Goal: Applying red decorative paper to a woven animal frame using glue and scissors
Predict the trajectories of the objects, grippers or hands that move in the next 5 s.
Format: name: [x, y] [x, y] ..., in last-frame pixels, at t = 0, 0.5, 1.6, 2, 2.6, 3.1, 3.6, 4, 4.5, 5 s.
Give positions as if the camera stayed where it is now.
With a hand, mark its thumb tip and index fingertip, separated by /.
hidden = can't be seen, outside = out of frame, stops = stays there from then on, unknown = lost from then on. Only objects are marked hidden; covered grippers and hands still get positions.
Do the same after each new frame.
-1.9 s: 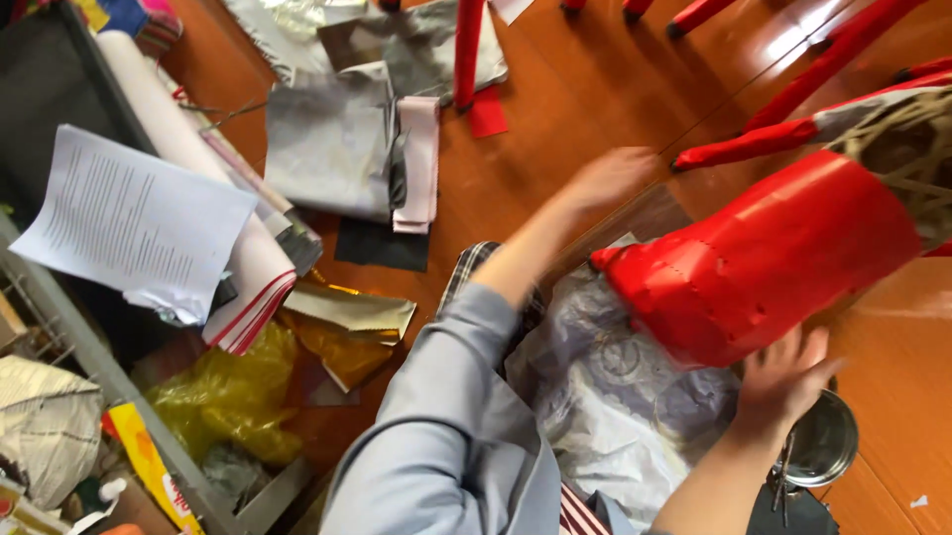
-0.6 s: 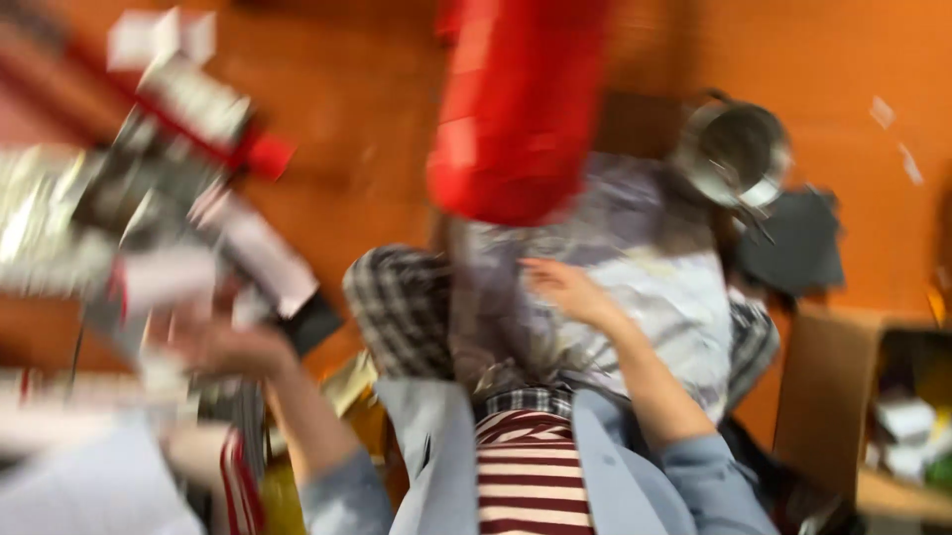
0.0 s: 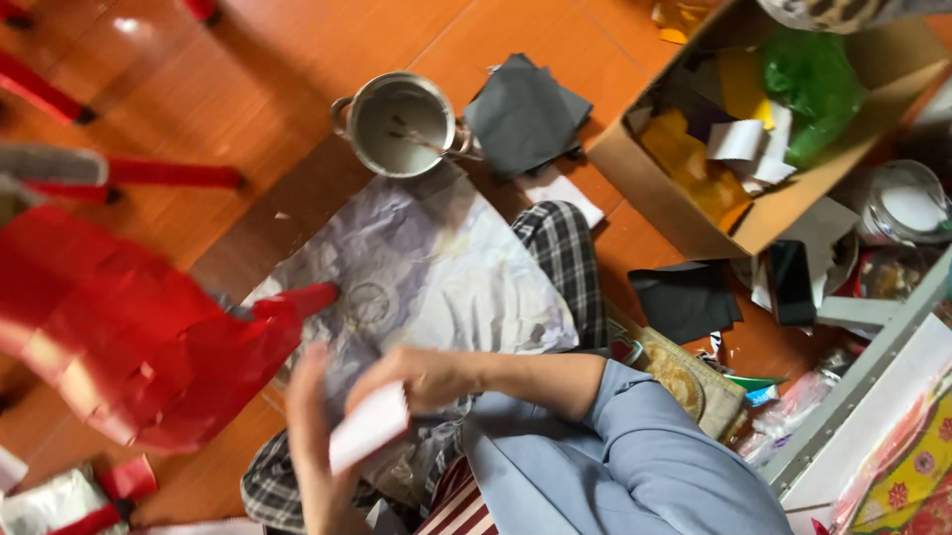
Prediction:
stack of white-backed red paper strips: [369, 427] [328, 398] [288, 431] [334, 415] [359, 396] [344, 416] [323, 421] [318, 436] [338, 429] [375, 372]
black pinking scissors: hidden hidden hidden [589, 133] [576, 137] [568, 184] [439, 419] [410, 411] [405, 419] [382, 364]
white paper sheet: [565, 196] [565, 196] [571, 211] [583, 222] [593, 267] stops
left hand: [356, 420]/[322, 369] [301, 372]/[320, 355] [284, 452]/[296, 427] [338, 405]/[349, 392] [362, 391]/[368, 373] [338, 388]/[343, 376] [308, 383]/[299, 338] [306, 396]/[293, 351] [357, 402]/[343, 354] [387, 370]/[356, 336]
right hand: [376, 407]/[354, 409] [552, 186]/[541, 181] [602, 229]/[583, 203] [574, 202]/[565, 188] [566, 153]/[566, 135] [565, 194]/[568, 171] [498, 438]/[439, 382] [466, 447]/[420, 379] [450, 432]/[411, 398] [400, 360]/[373, 307]

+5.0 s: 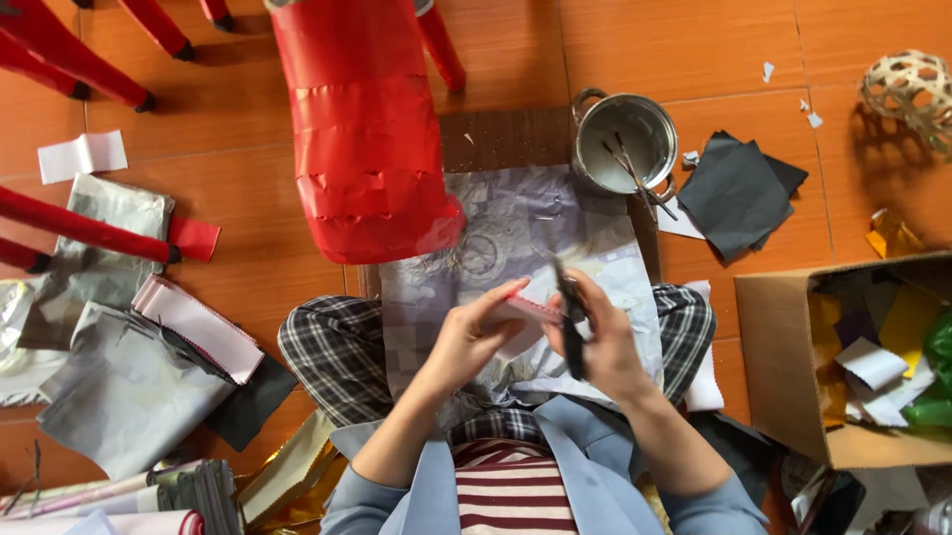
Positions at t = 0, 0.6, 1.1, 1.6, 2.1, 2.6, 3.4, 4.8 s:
stack of white-backed red paper strips: [521, 320] [482, 324] [484, 324] [503, 316] [492, 317] [515, 314] [498, 254] [506, 243]
black pinking scissors: [570, 320] [546, 415] [580, 373] [566, 359] [646, 369] hidden hidden [673, 403]
thin glue brush: [637, 175] [637, 175] [637, 175] [637, 175] [637, 175] [637, 175] [636, 165] [509, 319]
left hand: [521, 324]/[520, 280] [493, 274]/[509, 277] [494, 285]/[517, 292] [522, 302]/[513, 328] [504, 297]/[511, 313] [534, 307]/[539, 316] [469, 274]/[469, 268] [477, 291]/[482, 292]
right hand: [545, 325]/[565, 268] [524, 428]/[503, 373] [596, 417]/[548, 349] [578, 400]/[541, 345] [628, 388]/[651, 342] [596, 335]/[606, 294] [645, 190]/[645, 172] [541, 359]/[527, 338]

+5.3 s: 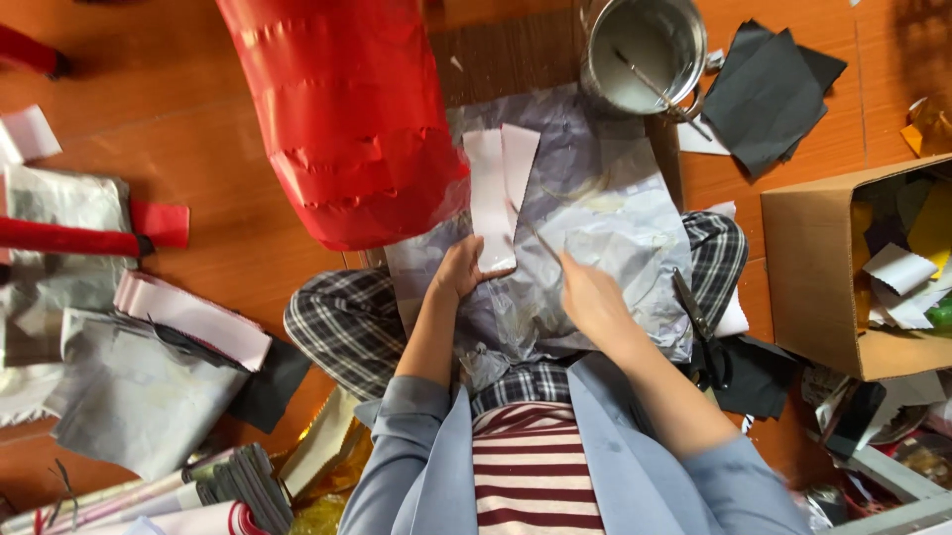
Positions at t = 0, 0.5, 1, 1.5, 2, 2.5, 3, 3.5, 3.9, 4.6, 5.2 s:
woven horse frame partly covered in red paper: [345, 104] [345, 104] [345, 104] [345, 104] [345, 104] outside outside outside outside [256, 77] [261, 106]
thin glue brush: [541, 242] [529, 172] [574, 164] [599, 152] [635, 134] [688, 108] stops
single red paper strip with white back: [489, 201] [493, 202] [501, 194] [510, 197] [327, 51] outside outside outside outside [222, 123] [233, 159]
left hand: [483, 236]/[488, 234] [486, 243]/[490, 238] [498, 266]/[508, 238] [528, 224]/[531, 219] [153, 81]/[173, 73] outside outside outside [204, 70]/[220, 65] [231, 230]/[241, 206] [236, 235]/[243, 198]
right hand: [569, 282]/[562, 259] [542, 230]/[539, 194] [578, 159]/[577, 137] [553, 214]/[543, 181] outside outside outside outside outside [346, 145]/[254, 30] [358, 193]/[292, 103]

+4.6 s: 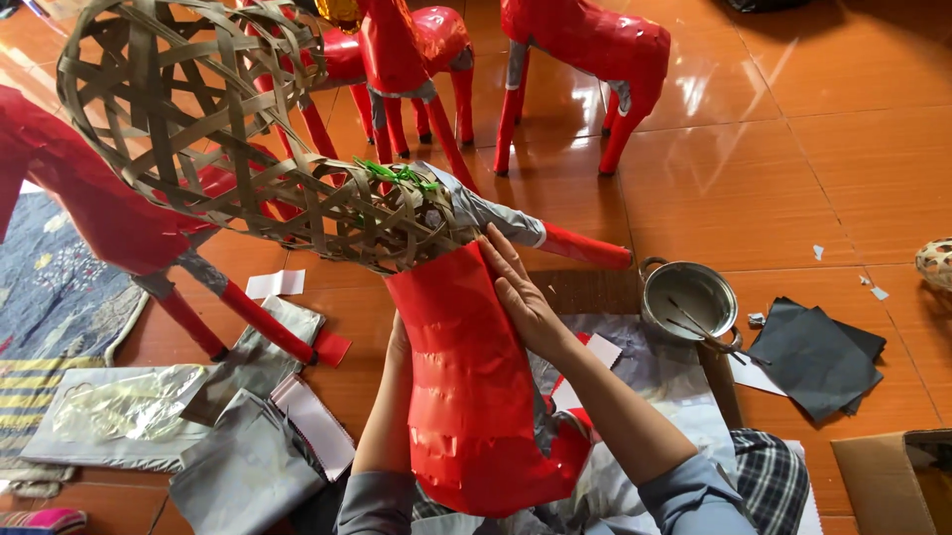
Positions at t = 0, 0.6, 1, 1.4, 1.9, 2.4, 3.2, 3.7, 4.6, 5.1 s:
woven horse frame partly covered in red paper: [439, 275] [435, 290] [434, 299] [477, 267] [559, 181] [557, 208] [591, 196] [582, 194] [580, 176] [575, 182]
single red paper strip with white back: [437, 276] [433, 293] [433, 301] [477, 267] hidden hidden hidden hidden hidden hidden
left hand: [402, 339]/[411, 330] [403, 343]/[413, 327] [446, 277]/[455, 259] [464, 270]/[473, 247] [510, 292]/[503, 314] [524, 307]/[504, 289] [537, 300]/[519, 274] [543, 288]/[525, 259] stops
right hand: [497, 280]/[478, 239] [493, 304]/[480, 264] [485, 316]/[472, 277] [511, 238]/[520, 174] [558, 137]/[625, 63] [623, 189]/[620, 169] [594, 292]/[618, 251] [593, 90]/[611, 84] [586, 240]/[618, 193] [589, 236]/[603, 200]

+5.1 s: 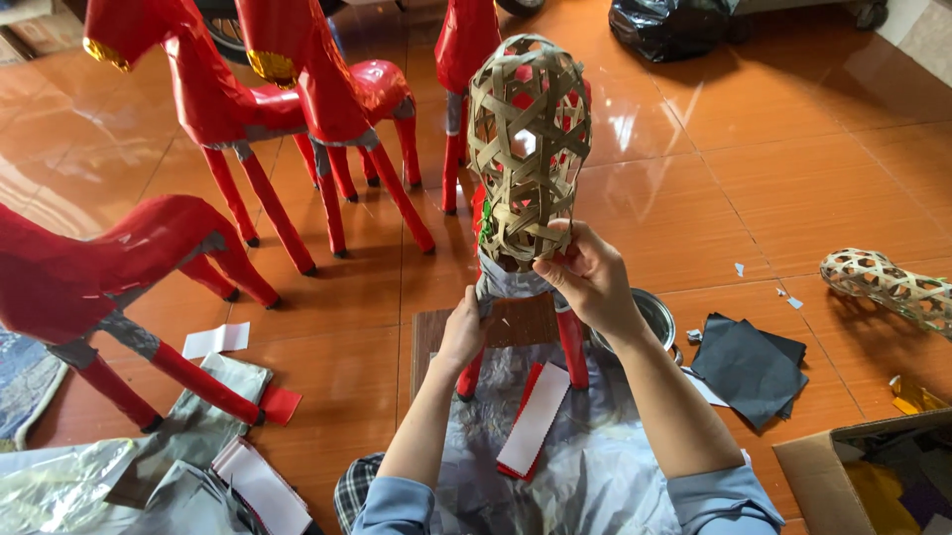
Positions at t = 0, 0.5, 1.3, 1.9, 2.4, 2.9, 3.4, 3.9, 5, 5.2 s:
woven horse frame partly covered in red paper: [521, 215] [522, 212] [519, 266] stops
thin glue brush: hidden hidden hidden [638, 333] [620, 352] [616, 354] [535, 403] [527, 443] [520, 382] [501, 387]
left hand: [494, 320]/[474, 290] [492, 321]/[474, 292] [467, 347]/[446, 328] [531, 455]/[505, 442] [503, 444]/[502, 439] [509, 428]/[502, 432] [504, 438]/[505, 429] [497, 438]/[504, 437] stops
right hand: [535, 266]/[544, 232] [538, 265]/[543, 243] [633, 298]/[633, 285] [647, 363]/[640, 352] [638, 382]/[633, 365] [616, 387]/[612, 373] [556, 432]/[548, 418] [554, 472]/[542, 452] [528, 419]/[521, 394] [520, 412]/[512, 393]

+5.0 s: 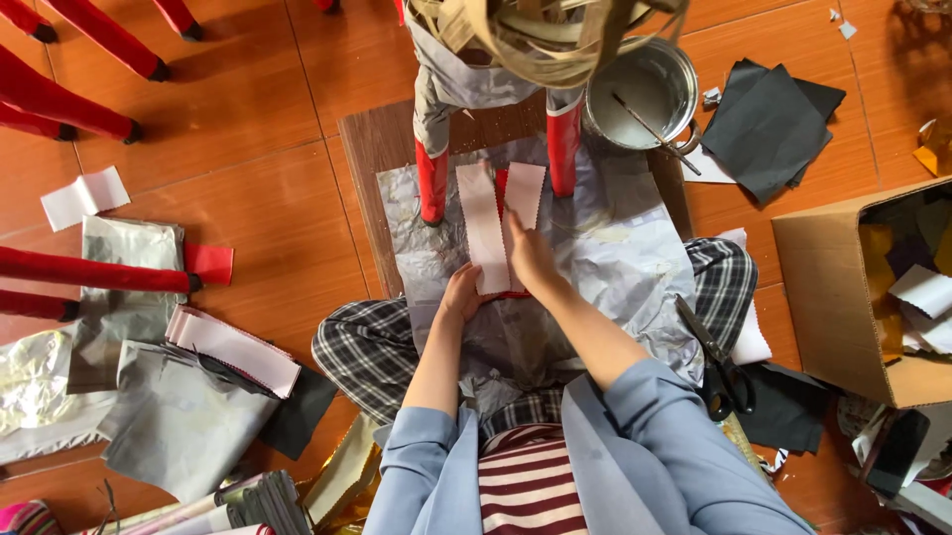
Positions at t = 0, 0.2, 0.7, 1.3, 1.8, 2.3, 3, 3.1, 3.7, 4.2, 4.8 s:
black pinking scissors: [716, 361] [716, 361] [712, 356] [708, 351] [731, 350] [678, 357] [683, 315] stops
thin glue brush: [500, 196] [478, 206] [657, 136] [663, 127] stops
single red paper strip with white back: [482, 227] [484, 227] [483, 227] [487, 224] [487, 224] [487, 224] [487, 224] [487, 224] [484, 225] [481, 221] [470, 197]
left hand: [483, 263]/[487, 258] [486, 263]/[485, 259] [484, 263]/[484, 257] [557, 303]/[551, 275] [667, 447]/[693, 415] [688, 488]/[715, 471] [542, 316]/[549, 307] [498, 288]/[499, 280] [489, 275]/[487, 278] [484, 265]/[481, 264] [463, 225]/[461, 219]
right hand: [517, 246]/[506, 218] [507, 241]/[495, 219] [685, 187]/[682, 169] [707, 365]/[719, 349] [735, 353]/[745, 353] [684, 338]/[702, 347] [650, 304]/[675, 300] [588, 300]/[605, 287] [532, 288]/[527, 294] [542, 284]/[527, 282] [534, 259]/[530, 257]

